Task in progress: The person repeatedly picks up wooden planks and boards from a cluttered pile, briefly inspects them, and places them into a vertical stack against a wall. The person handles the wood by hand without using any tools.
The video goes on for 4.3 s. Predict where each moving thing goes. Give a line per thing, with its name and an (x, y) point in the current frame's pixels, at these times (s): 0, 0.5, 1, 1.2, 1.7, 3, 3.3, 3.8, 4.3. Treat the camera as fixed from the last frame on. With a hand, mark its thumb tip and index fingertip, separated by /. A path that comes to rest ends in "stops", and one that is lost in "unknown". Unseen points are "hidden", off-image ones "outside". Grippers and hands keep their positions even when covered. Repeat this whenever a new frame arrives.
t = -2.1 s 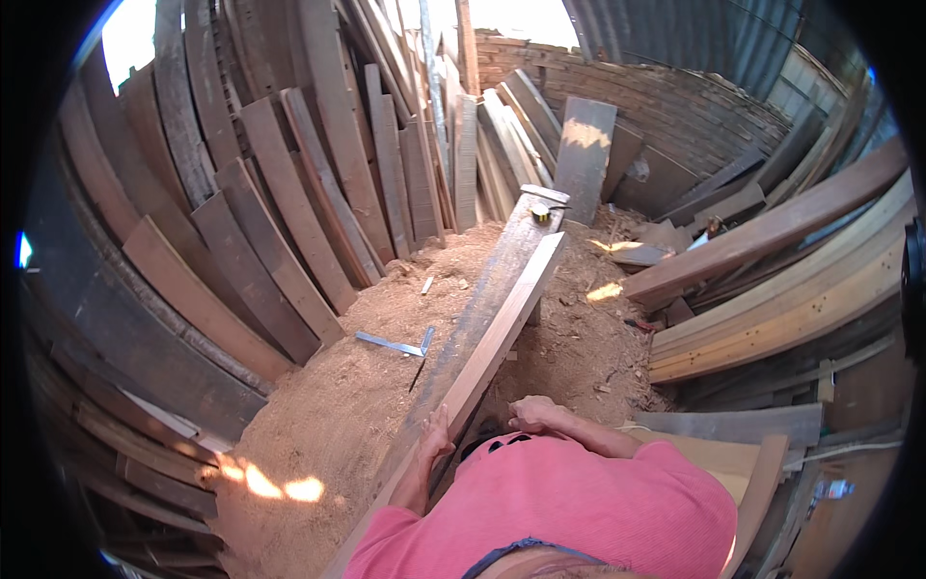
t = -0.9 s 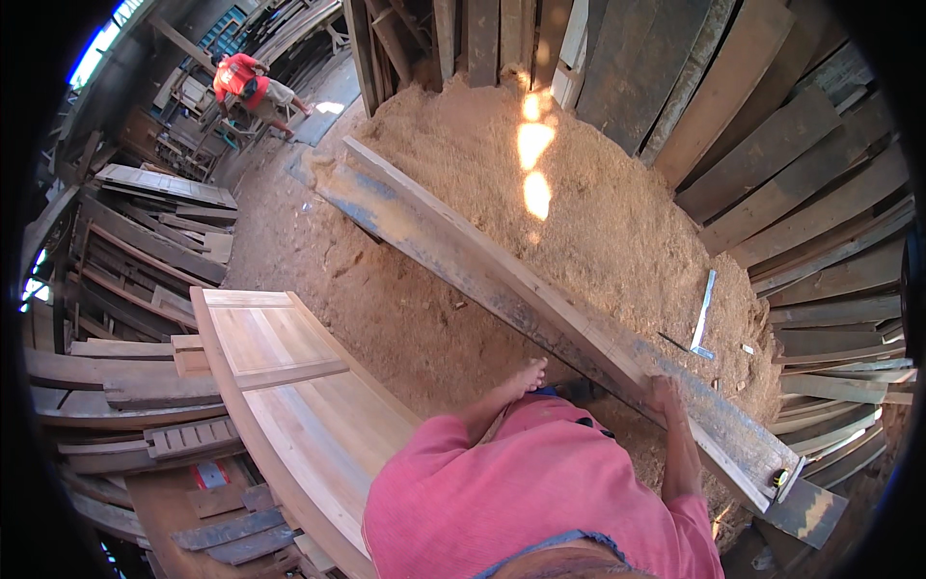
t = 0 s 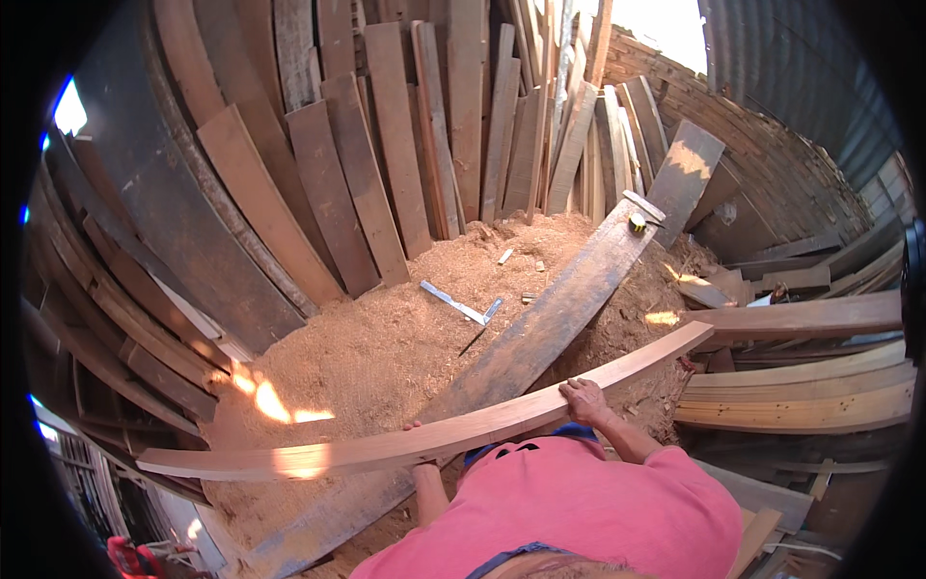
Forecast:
long light wooden plank: (485, 424) (475, 377) (651, 272) (736, 244) (811, 284) (880, 430) (881, 440) (873, 447) (882, 428)
left hand: (387, 442)/(399, 430) (389, 358)/(418, 334) (673, 270)/(679, 212) (734, 339)/(737, 307) (729, 393)/(735, 379) (805, 442)/(845, 428) (810, 450)/(846, 440) (793, 447)/(823, 436) (698, 383)/(697, 375)
right hand: (571, 401)/(564, 390) (554, 406)/(567, 365) (676, 366)/(721, 298) (794, 348)/(796, 265) (837, 365)/(852, 318) (878, 432)/(873, 458) unknown

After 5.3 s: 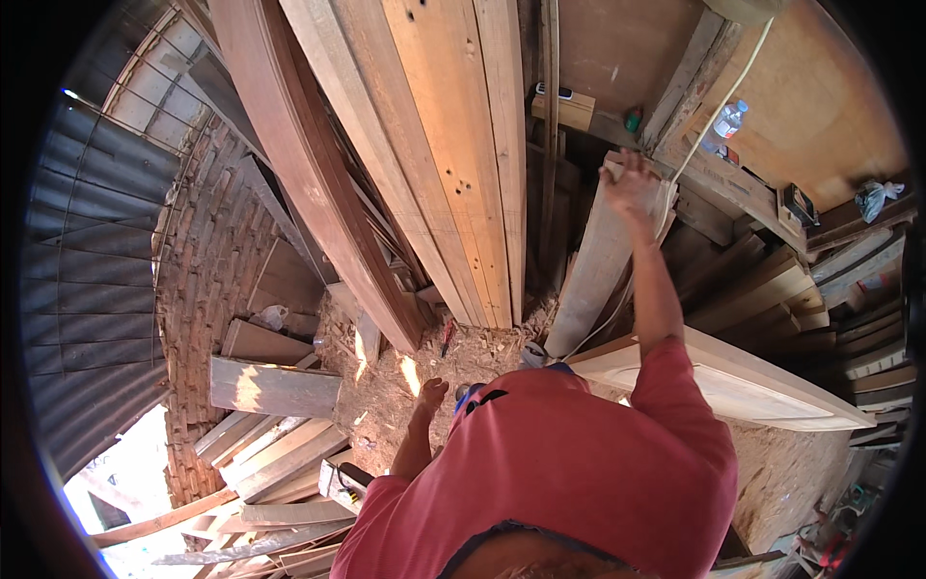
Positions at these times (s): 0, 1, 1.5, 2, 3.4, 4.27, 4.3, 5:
short thick gray beam with reddish end grain: (598, 261) (595, 261) (556, 288) (511, 359) (501, 407) (522, 376) (527, 378) (595, 383)
left hand: (448, 382)/(440, 377) (491, 358)/(483, 346) (498, 256)/(500, 236) (455, 314)/(485, 332) (459, 389)/(487, 383) (496, 348)/(518, 346) (501, 355)/(523, 351) (583, 350)/(600, 326)
right hand: (602, 169)/(625, 148) (613, 177)/(627, 180) (565, 242)/(583, 236) (573, 339)/(571, 345) (530, 383)/(529, 380) (512, 454)/(579, 418) (516, 455)/(583, 419) (605, 440)/(654, 429)

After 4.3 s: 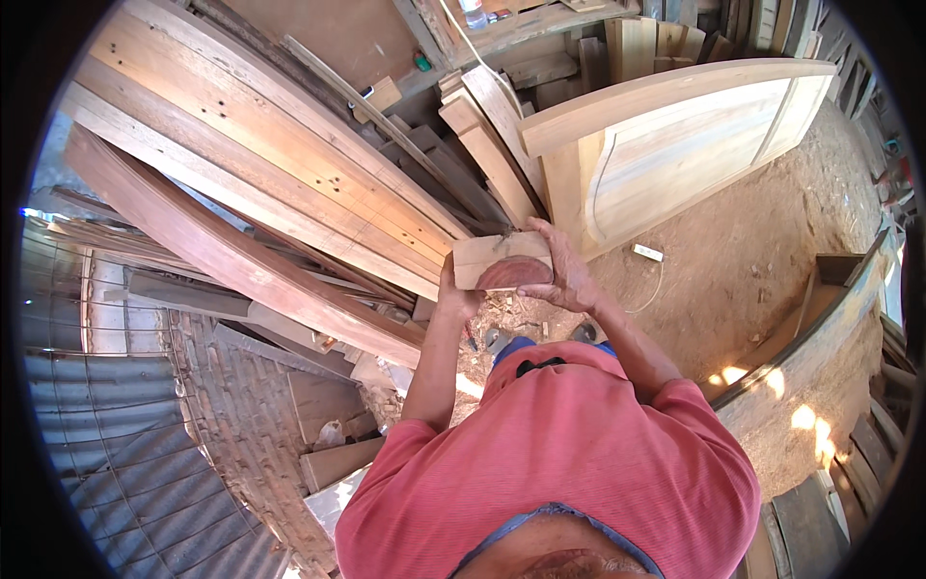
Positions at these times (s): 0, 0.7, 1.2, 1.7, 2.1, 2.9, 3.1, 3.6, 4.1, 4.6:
short thick gray beam with reddish end grain: (502, 262) (559, 215) (597, 231) (626, 246) (735, 223) (836, 275) (841, 290) (844, 284) (853, 244) (879, 205)
left hand: (452, 252)/(472, 241) (505, 195)/(509, 176) (568, 226)/(581, 181) (598, 226)/(618, 202) (712, 172)/(721, 194) (818, 264)/(819, 237) (823, 279)/(843, 254) (834, 261)/(846, 262) (844, 241)/(851, 236) (873, 205)/(876, 194)
right hand: (518, 297)/(532, 217) (582, 226)/(616, 185) (613, 255)/(653, 221) (633, 263)/(676, 247) (761, 222)/(780, 211) (864, 293)/(861, 284) (863, 313)/(857, 299) (862, 317)/(854, 298) (874, 257)/(866, 261) (894, 216)/(891, 217)

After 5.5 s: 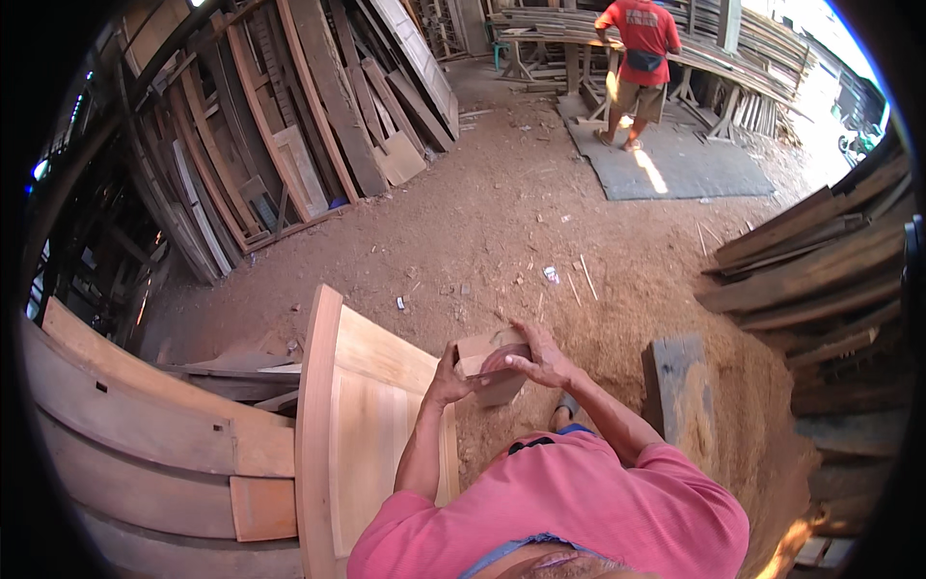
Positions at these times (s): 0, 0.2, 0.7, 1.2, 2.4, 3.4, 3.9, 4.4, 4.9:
short thick gray beam with reddish end grain: (493, 366) (481, 336) (469, 279) (424, 203) (400, 89) (388, 97) hidden hidden hidden
left hand: (488, 383)/(466, 344) (467, 339)/(448, 308) (449, 260)/(440, 260) (406, 180)/(398, 190) (391, 80)/(384, 86) (418, 100)/(417, 104) (394, 164)/(394, 173) (499, 166)/(503, 169) (466, 150)/(466, 152)
right hand: (507, 367)/(515, 324) (497, 329)/(498, 281) (481, 266)/(480, 241) (431, 182)/(428, 178) (402, 79)/(397, 70) (453, 116)/(460, 116) (422, 132)/(425, 132) (386, 170)/(387, 176) (420, 173)/(419, 180)

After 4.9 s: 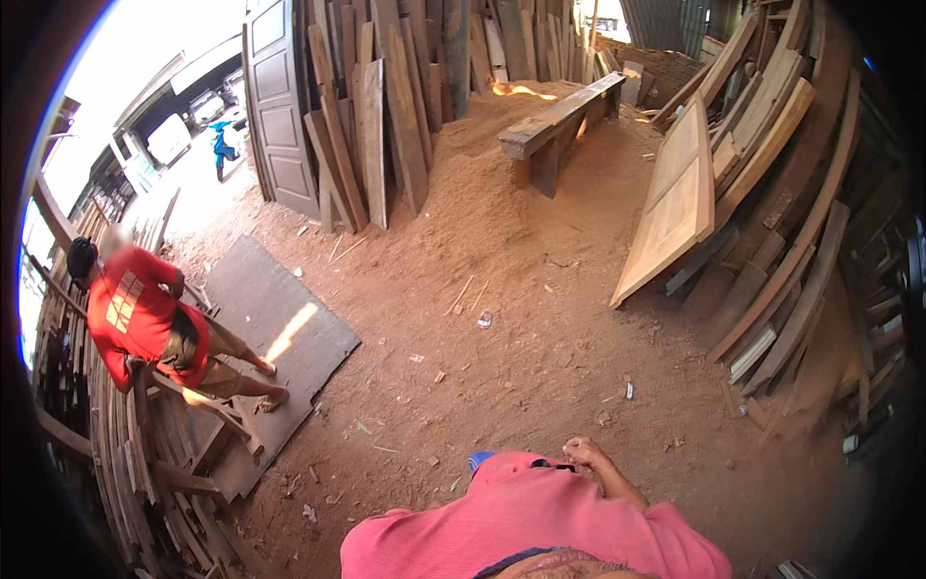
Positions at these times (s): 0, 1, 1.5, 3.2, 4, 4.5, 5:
light wooden paneled door: (673, 195) (673, 195) (673, 195) (673, 195) (673, 195) (673, 195) (687, 127)
left hand: (449, 487)/(446, 493) (497, 341)/(490, 345) (519, 267)/(514, 274) unknown
right hand: (563, 448)/(566, 449) (613, 364)/(612, 373) (603, 298)/(602, 306) (655, 149)/(656, 154) (645, 151)/(647, 157) (658, 139)/(658, 144) (698, 109)/(705, 110)

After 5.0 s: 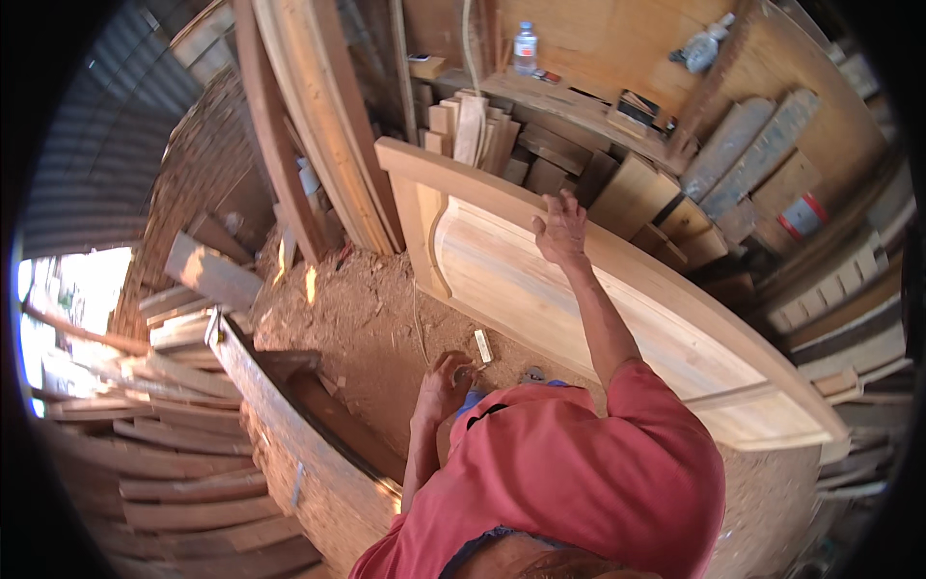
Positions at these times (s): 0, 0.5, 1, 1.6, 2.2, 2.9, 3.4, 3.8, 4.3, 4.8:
light wooden paneled door: (579, 297) (613, 299) (626, 287) (594, 260) (587, 258) (578, 256) (534, 243) (497, 241) stops
short wide tan board: (629, 195) (629, 195) (629, 195) (610, 218) (593, 217) (592, 238) (520, 196) (512, 194) (535, 198) (532, 189)
left hand: (469, 375)/(466, 363) (485, 276)/(490, 257) (555, 202)/(551, 185) (552, 206)/(546, 193) (552, 207)/(547, 194) (565, 213)/(558, 202) (549, 220)/(551, 204) (424, 317)/(421, 308) (418, 297)/(417, 297) (439, 372)/(441, 378)
right hand: (538, 224)/(552, 200) (558, 222)/(571, 216) (572, 226)/(579, 212) (659, 205)/(676, 189) (625, 208)/(630, 194) (625, 240)/(631, 234) (536, 197)/(539, 189) (528, 186)/(526, 181) (549, 188)/(547, 182) (551, 189)/(549, 185)

